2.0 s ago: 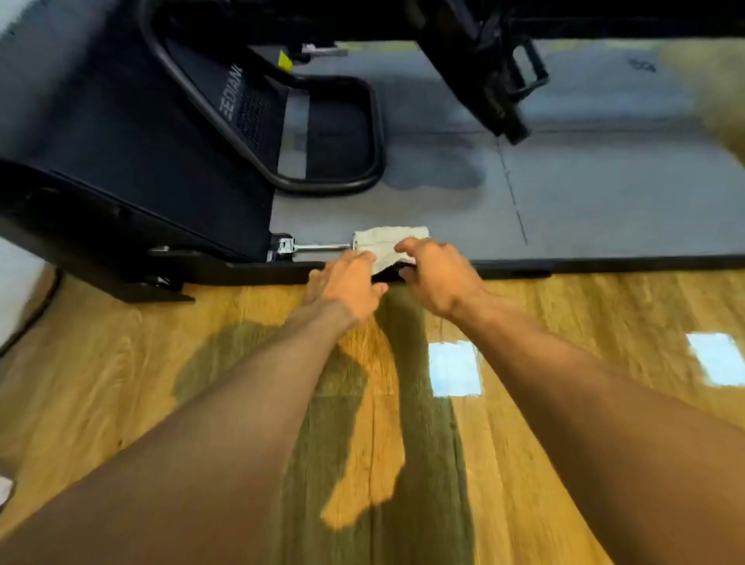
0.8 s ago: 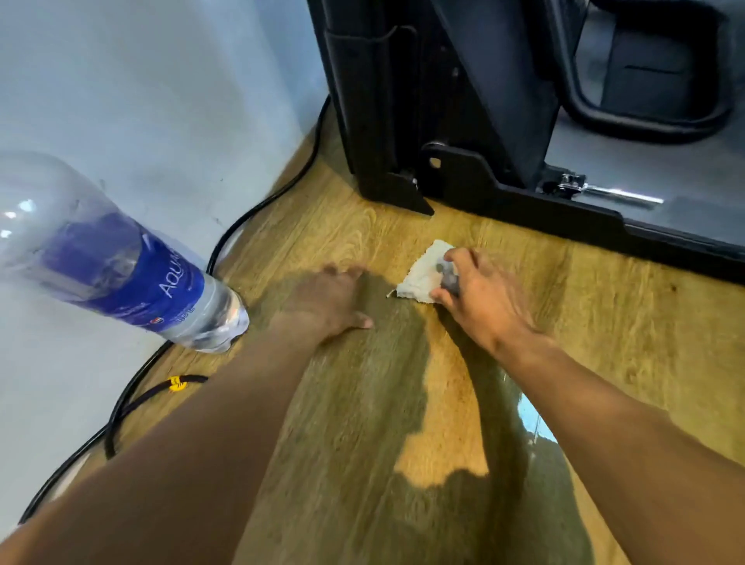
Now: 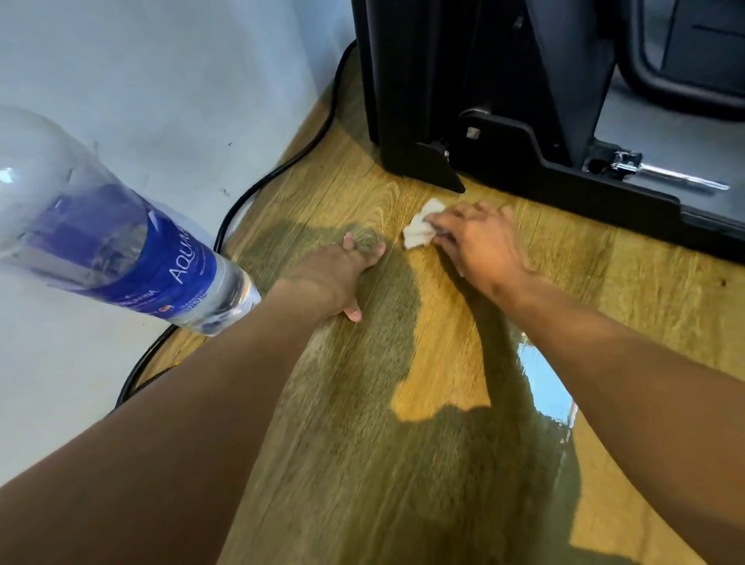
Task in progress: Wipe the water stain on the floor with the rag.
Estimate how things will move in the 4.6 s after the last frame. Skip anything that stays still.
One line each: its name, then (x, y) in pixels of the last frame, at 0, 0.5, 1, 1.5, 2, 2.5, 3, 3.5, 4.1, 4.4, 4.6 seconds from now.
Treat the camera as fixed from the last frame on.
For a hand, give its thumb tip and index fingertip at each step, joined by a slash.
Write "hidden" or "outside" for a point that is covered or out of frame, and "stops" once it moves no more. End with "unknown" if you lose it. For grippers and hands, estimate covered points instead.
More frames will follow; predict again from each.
small white rag: (423, 225) (417, 235) (371, 329) (352, 398) (340, 419) (316, 526) (342, 551) (405, 420) (431, 350) (474, 275) (473, 279)
left hand: (354, 317)/(384, 237) (353, 315)/(381, 235) (355, 318)/(356, 240) (339, 350)/(348, 267) (339, 347)/(347, 264) (346, 363)/(342, 295) (349, 398)/(367, 304) (349, 394)/(367, 300) stops
right hand: (436, 236)/(430, 218) (430, 255)/(426, 236) (395, 356)/(383, 333) (387, 405)/(372, 388) (372, 431)/(355, 417) (341, 555)/(320, 535) outside/(355, 556) (439, 425)/(417, 404) (455, 373)/(439, 355) (495, 284)/(484, 267) (495, 289)/(484, 272)

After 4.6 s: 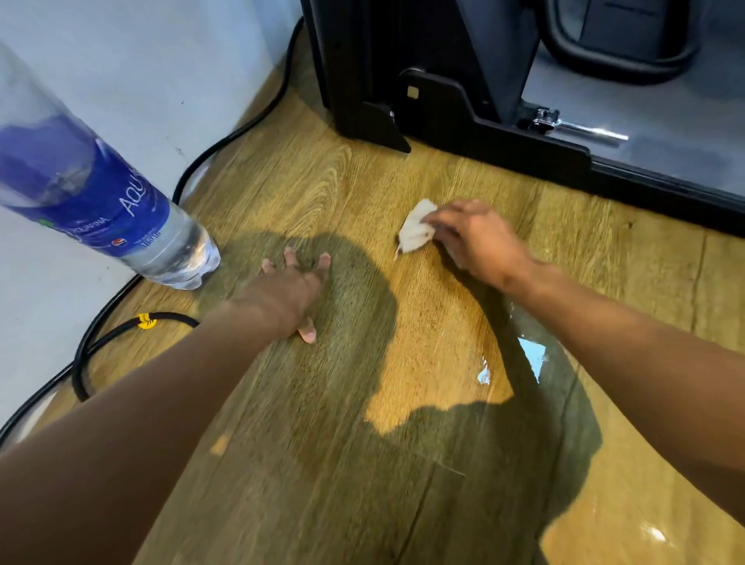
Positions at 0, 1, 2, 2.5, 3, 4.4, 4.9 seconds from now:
small white rag: (417, 227) (449, 220) (434, 311) (401, 398) (401, 470) (459, 330) (465, 283)
left hand: (306, 338)/(324, 250) (359, 325)/(345, 247) (362, 345)/(358, 261) (361, 344)/(358, 264) (374, 364)/(358, 273) (423, 359)/(423, 275) (423, 356)/(423, 275)
right hand: (436, 234)/(426, 221) (466, 238)/(456, 222) (458, 332)/(443, 312) (438, 428)/(413, 409) (440, 491)/(415, 469) (484, 338)/(468, 319) (489, 310)/(470, 289)

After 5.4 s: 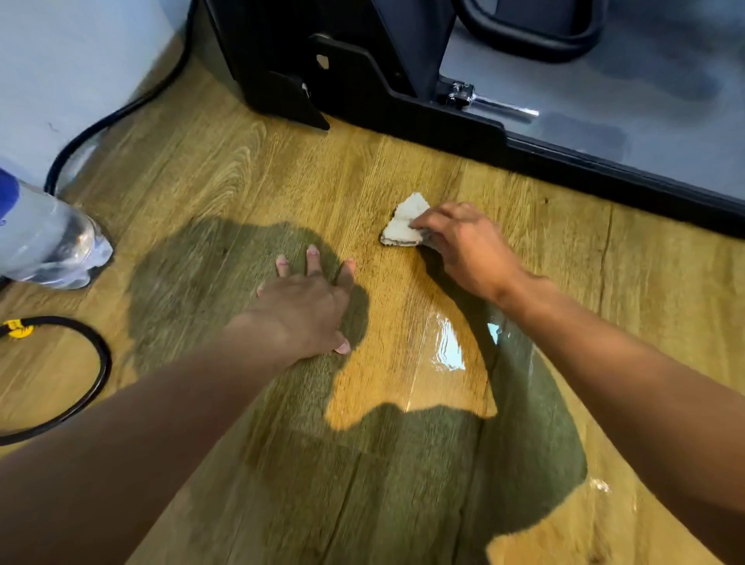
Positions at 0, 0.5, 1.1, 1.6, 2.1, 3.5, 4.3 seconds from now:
small white rag: (405, 222) (437, 188) (450, 189) (416, 291) (402, 354) (450, 445) (469, 313)
left hand: (345, 342)/(350, 254) (348, 339)/(349, 251) (343, 341)/(350, 252) (341, 340)/(349, 253) (346, 341)/(352, 256) (395, 379)/(418, 294) (416, 352)/(429, 252)
right hand: (433, 237)/(415, 220) (465, 189)/(451, 172) (469, 210)/(457, 194) (445, 311)/(429, 286) (429, 362)/(420, 332) (484, 467)/(471, 434) (504, 324)/(488, 296)

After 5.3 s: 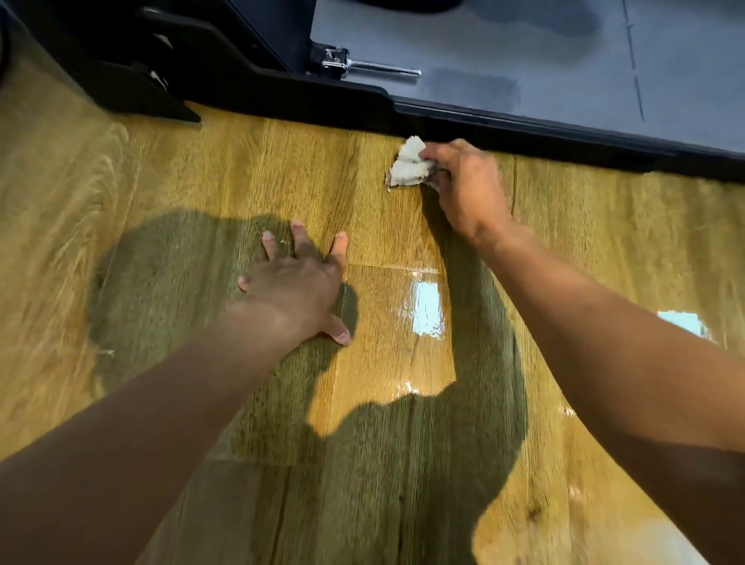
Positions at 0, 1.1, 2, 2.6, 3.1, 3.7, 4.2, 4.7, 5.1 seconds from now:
small white rag: (410, 165) (399, 354) (447, 423) (468, 454) (489, 366) (489, 220) (511, 178) (533, 196) (528, 295)
left hand: (346, 339)/(341, 230) (357, 365)/(351, 258) (357, 365)/(348, 269) (406, 372)/(400, 270) (402, 371)/(400, 269) (417, 351)/(422, 250) (418, 349)/(424, 251) stops
right hand: (432, 180)/(422, 158) (426, 360)/(409, 335) (481, 445)/(463, 418) (511, 452)/(488, 430) (524, 369)/(505, 353) (515, 223)/(499, 209) (539, 181)/(525, 166) (562, 203)/(548, 187) (561, 300)/(540, 284)

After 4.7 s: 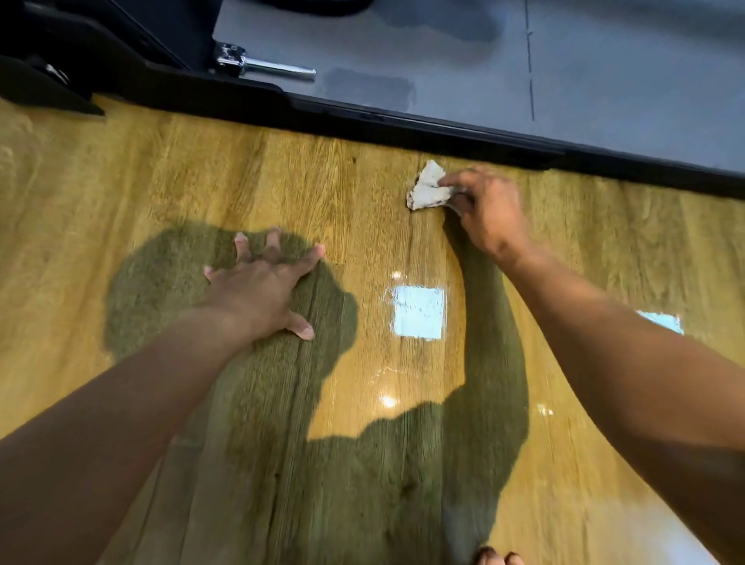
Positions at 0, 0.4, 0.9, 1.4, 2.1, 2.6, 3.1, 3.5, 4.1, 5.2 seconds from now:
small white rag: (428, 189) (415, 281) (410, 348) (422, 412) (449, 394) (457, 307) (461, 260) (466, 218) (491, 247) (482, 460)
left hand: (311, 333)/(320, 238) (310, 332)/(321, 240) (309, 335)/(317, 242) (299, 334)/(304, 250) (363, 332)/(351, 249) (398, 328)/(396, 236) (394, 332)/(392, 239) (394, 332)/(391, 237) (394, 335)/(394, 238) (396, 332)/(409, 253)
right hand: (454, 195)/(443, 180) (443, 285)/(427, 271) (441, 360)/(426, 343) (456, 429)/(437, 410) (483, 385)/(465, 366) (490, 313)/(469, 296) (490, 248)/(474, 234) (495, 221)/(482, 203) (518, 248)/(503, 233) (519, 481)/(497, 461)

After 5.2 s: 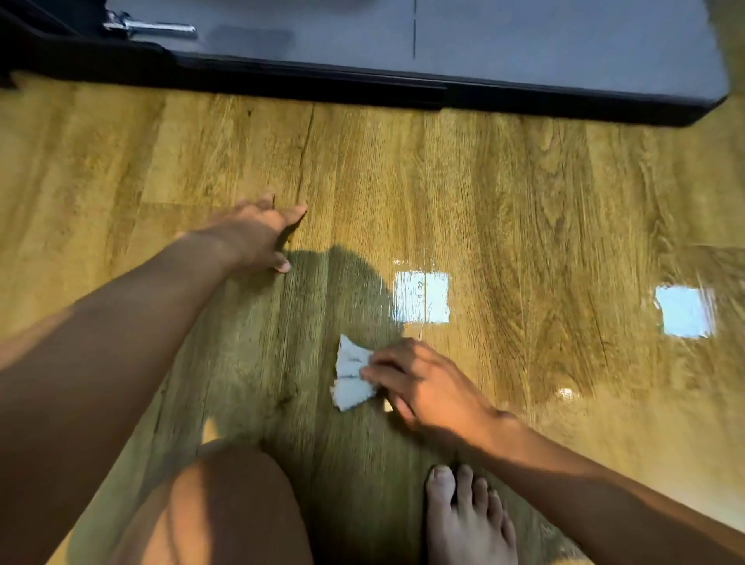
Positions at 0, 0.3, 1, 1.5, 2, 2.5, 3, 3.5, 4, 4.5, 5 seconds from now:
small white rag: (353, 374) (371, 334) (396, 289) (403, 220) (421, 146) (429, 127) (428, 182) (423, 262) (415, 372) (451, 377) (462, 270)
left hand: (289, 269)/(299, 194) (324, 274)/(333, 195) (347, 290)/(351, 202) (346, 289)/(354, 201) (348, 286)/(354, 197) (349, 288)/(354, 199) (348, 289)/(355, 201) (346, 292)/(355, 202) (346, 292)/(355, 198) (347, 290)/(355, 200) (386, 279)/(389, 188)
right hand: (389, 393)/(367, 375) (408, 362)/(383, 342) (427, 294)/(407, 277) (433, 220)/(417, 205) (448, 144)/(434, 132) (453, 131)/(442, 118) (454, 198)/(442, 182) (453, 289)/(435, 273) (453, 383)/(428, 370) (488, 367)/(463, 351) (496, 270)/(475, 255)

